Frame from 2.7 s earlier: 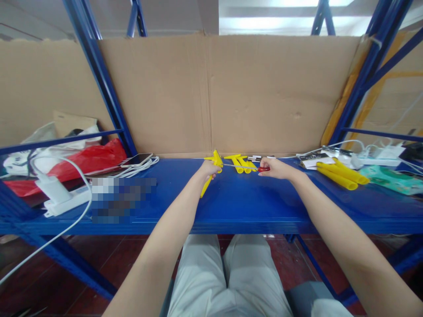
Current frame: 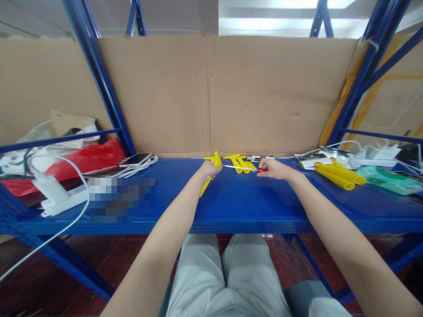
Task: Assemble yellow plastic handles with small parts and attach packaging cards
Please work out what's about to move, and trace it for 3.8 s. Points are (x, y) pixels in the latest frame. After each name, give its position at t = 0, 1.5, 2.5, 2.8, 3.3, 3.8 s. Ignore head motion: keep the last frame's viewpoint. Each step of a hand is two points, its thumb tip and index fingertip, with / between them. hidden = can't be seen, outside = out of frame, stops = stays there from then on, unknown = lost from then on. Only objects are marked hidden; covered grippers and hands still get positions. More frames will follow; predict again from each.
yellow plastic T-shaped handle: (211, 173) (211, 174) (216, 174) (222, 170) (228, 169) (228, 168)
left hand: (221, 170)/(221, 170) (222, 170)/(222, 170) (226, 171)/(224, 160) (226, 171)/(231, 163) (231, 171)/(236, 164) (231, 171)/(235, 165)
right hand: (256, 175)/(260, 170) (254, 177)/(260, 177) (266, 177)/(266, 176) (267, 177)/(267, 177) (268, 177)/(266, 176) (269, 166)/(263, 166)

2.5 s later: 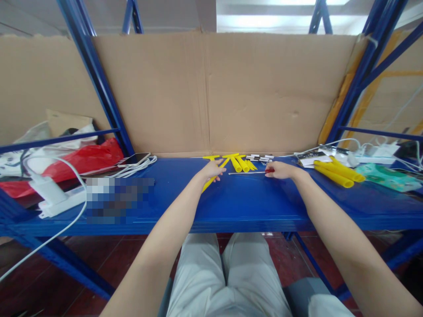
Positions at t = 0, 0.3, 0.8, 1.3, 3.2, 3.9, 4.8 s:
yellow plastic T-shaped handle: (215, 173) (221, 169) (227, 168) (227, 167) (228, 168) (227, 168) (231, 163)
left hand: (225, 170)/(223, 159) (225, 170)/(230, 162) (230, 170)/(235, 163) (230, 170)/(234, 164) (230, 170)/(234, 164) (229, 170)/(234, 163) (232, 167)/(237, 160)
right hand: (265, 175)/(265, 175) (266, 176)/(266, 176) (267, 175)/(265, 175) (268, 164)/(262, 165) unknown

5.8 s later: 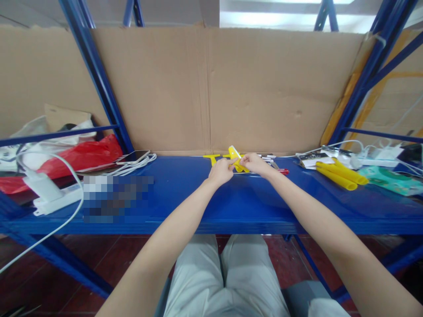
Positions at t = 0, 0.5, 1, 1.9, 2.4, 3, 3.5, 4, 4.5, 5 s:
yellow plastic T-shaped handle: (231, 162) (229, 161) (231, 166) (226, 172) (228, 175) stops
left hand: (232, 166)/(236, 158) (230, 164)/(235, 157) (230, 171)/(239, 160) (234, 162)/(233, 152) (237, 167)/(237, 156) (240, 170)/(240, 159) (239, 169)/(239, 159) stops
right hand: (241, 163)/(241, 166) (243, 159)/(243, 157) (241, 164)/(244, 164) unknown

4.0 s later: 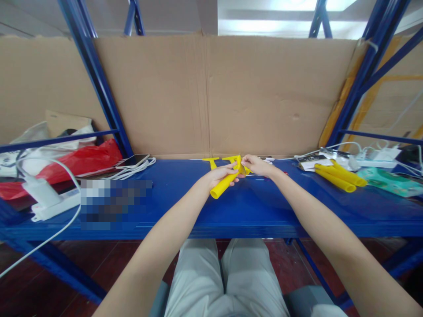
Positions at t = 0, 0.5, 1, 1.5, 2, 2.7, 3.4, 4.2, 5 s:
yellow plastic T-shaped handle: (227, 180) (228, 179) (229, 178) (229, 174) (227, 179) (222, 174) (218, 176) stops
red-handled screwdriver: (264, 176) (264, 176) (264, 176) (264, 176) (264, 176) (264, 176) (265, 175) (266, 168) (265, 168)
left hand: (238, 172)/(240, 162) (238, 172)/(241, 162) (238, 170)/(240, 160) (241, 165)/(245, 154) (238, 168)/(241, 156) (228, 164)/(228, 155) (225, 168)/(224, 159) (225, 168)/(223, 159) (227, 168)/(228, 160)
right hand: (242, 163)/(243, 166) (240, 162)/(243, 167) (238, 158)/(243, 160) (241, 152)/(243, 157) (237, 155)/(241, 160) (255, 158)/(256, 160) (267, 176)/(268, 176) (267, 174)/(269, 172) (266, 173)/(268, 171)

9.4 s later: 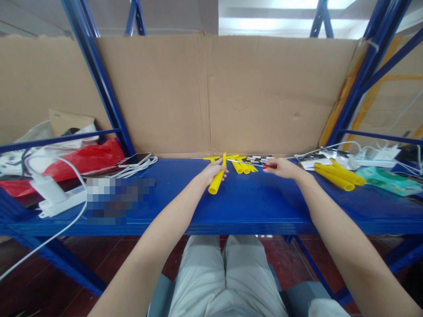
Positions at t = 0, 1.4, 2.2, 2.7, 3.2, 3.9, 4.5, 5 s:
red-handled screwdriver: (263, 166) (262, 166) (263, 167) (262, 167) (261, 168) (262, 170) (262, 171) (264, 176)
right hand: (263, 170)/(268, 171) (261, 171)/(267, 167) (263, 171)/(268, 168) (260, 173)/(265, 171) (260, 173)/(266, 173) (259, 173)/(265, 175) (258, 175)/(266, 177) (262, 180)/(267, 178)

